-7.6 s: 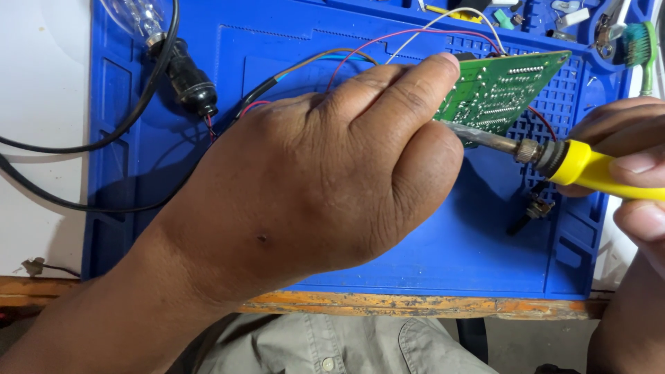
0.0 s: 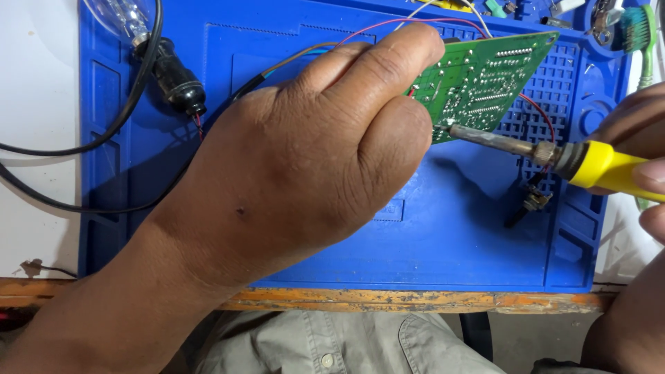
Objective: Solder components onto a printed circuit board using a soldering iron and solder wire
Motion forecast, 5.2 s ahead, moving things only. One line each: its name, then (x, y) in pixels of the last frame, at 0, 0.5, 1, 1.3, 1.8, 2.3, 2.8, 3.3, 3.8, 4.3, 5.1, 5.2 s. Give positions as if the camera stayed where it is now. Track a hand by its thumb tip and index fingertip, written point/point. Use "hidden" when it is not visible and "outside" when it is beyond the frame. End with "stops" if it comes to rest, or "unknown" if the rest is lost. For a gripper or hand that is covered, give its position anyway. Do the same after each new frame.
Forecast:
yellow and blue soldering iron: hidden hidden (563, 167) (560, 172) outside (614, 233) (638, 206) (654, 183) (663, 171) (606, 163) (581, 136) (581, 135)
green printed circuit board: (473, 87) (475, 90) (479, 110) (463, 135) (463, 135) (463, 135) (463, 135) (463, 135) (478, 107) (471, 91) (472, 72) (471, 71)
light blue solder wire spool: hidden hidden (401, 199) (396, 179) (396, 283) (442, 310) (441, 333) (405, 266) (378, 214) (389, 202) (403, 173) (403, 173)
left hand: (375, 98)/(379, 144) (374, 109)/(379, 143) (364, 110)/(381, 139) (361, 156)/(380, 126) (414, 271)/(420, 280) (490, 345)/(479, 310) (493, 340)/(460, 330) (408, 167)/(398, 178) (386, 160)/(385, 183) (378, 124)/(385, 145) (378, 177)/(390, 127) (384, 165)/(389, 126)

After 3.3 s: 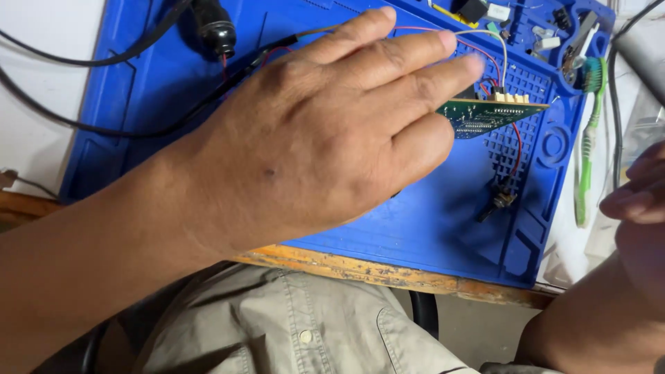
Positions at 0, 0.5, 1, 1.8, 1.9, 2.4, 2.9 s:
yellow and blue soldering iron: (604, 190) (605, 192) (566, 177) (550, 151) stops
green printed circuit board: (478, 117) (491, 93) (486, 80) (482, 71) (482, 70) (482, 65) (486, 65)
light blue solder wire spool: (422, 207) (399, 166) (409, 157) (415, 144) (415, 144) (421, 141) (423, 147)
left hand: (440, 119)/(424, 134) (415, 117)/(409, 139) (409, 88)/(416, 105) (386, 150)/(419, 92) (394, 140)/(419, 91) (396, 115)/(418, 92) (406, 97)/(420, 96)

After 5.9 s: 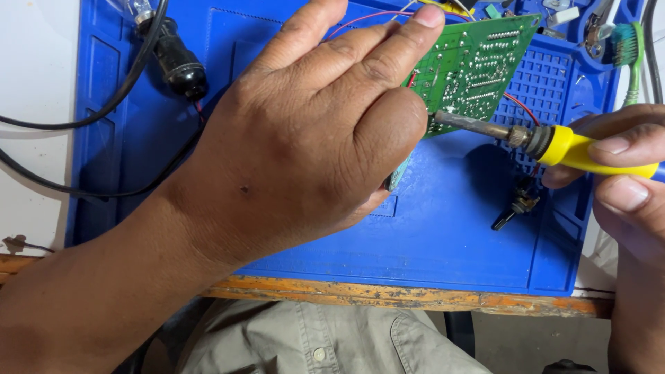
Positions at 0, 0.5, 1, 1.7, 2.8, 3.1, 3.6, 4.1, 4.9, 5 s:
yellow and blue soldering iron: hidden hidden (554, 144) (553, 145) (569, 144) (559, 149) (548, 147) stops
left hand: (377, 141)/(382, 128) (368, 118)/(382, 128) (375, 88)/(378, 127) (403, 86)/(385, 126) (392, 94)/(384, 128) (375, 140)/(382, 130) (374, 101)/(384, 128) (406, 86)/(386, 126) (407, 85)/(383, 127) (406, 80)/(386, 129)

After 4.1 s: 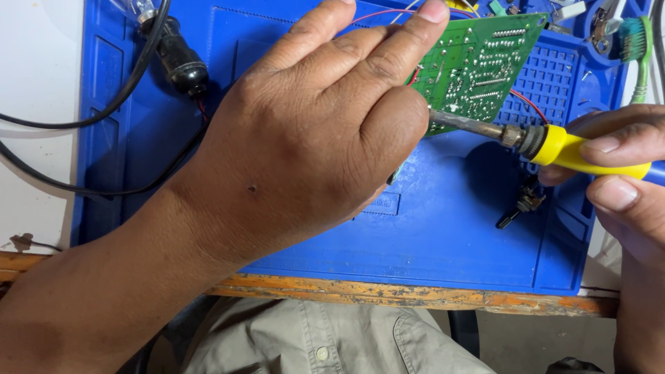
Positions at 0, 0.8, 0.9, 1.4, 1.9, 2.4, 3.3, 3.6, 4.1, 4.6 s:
yellow and blue soldering iron: (550, 145) (550, 142) (551, 142) (553, 141) (577, 143) (538, 158) stops
light blue solder wire spool: (393, 177) (394, 175) (394, 175) (395, 173) (395, 166) (394, 170) (396, 169) (395, 172) (397, 160) (397, 161)
left hand: (406, 83)/(386, 123) (407, 81)/(383, 124) (405, 77)/(385, 127) (403, 85)/(385, 124) (352, 105)/(372, 130) (365, 102)/(365, 141) (372, 103)/(361, 143) (384, 93)/(362, 144) (359, 110)/(360, 139) (369, 114)/(363, 138)
right hand: (606, 183)/(592, 148) (608, 178)/(590, 143) (608, 179)/(593, 144) (612, 179)/(597, 144) (616, 184)/(599, 148) (596, 192)/(578, 165) (596, 190)/(579, 162) (591, 190)/(576, 164) (596, 192)/(579, 163) (596, 191)/(579, 162)

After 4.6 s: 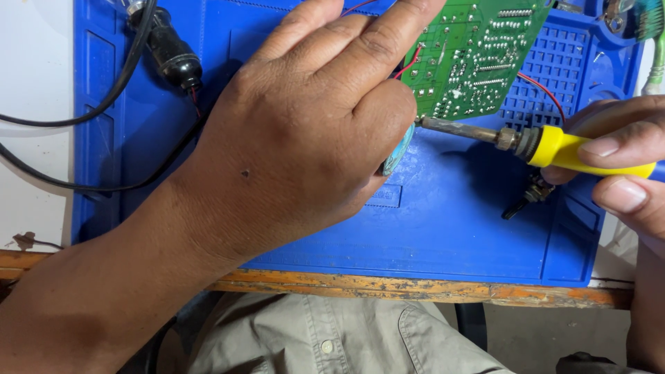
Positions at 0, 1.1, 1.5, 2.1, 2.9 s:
yellow and blue soldering iron: (547, 146) (550, 147) (637, 123) outside (573, 215)
green printed circuit board: (472, 56) (471, 58) (474, 60) (476, 104) (457, 144)
light blue solder wire spool: (397, 153) (396, 154) (397, 156) (397, 195) (451, 247)
left hand: (367, 104)/(361, 129) (352, 107)/(359, 131) (358, 112)/(359, 136) (389, 136)/(389, 156) (498, 284)/(440, 272)
right hand: (609, 179)/(590, 150) (610, 182)/(593, 157) (660, 163)/(607, 167) (623, 168)/(660, 119) (513, 290)/(568, 309)

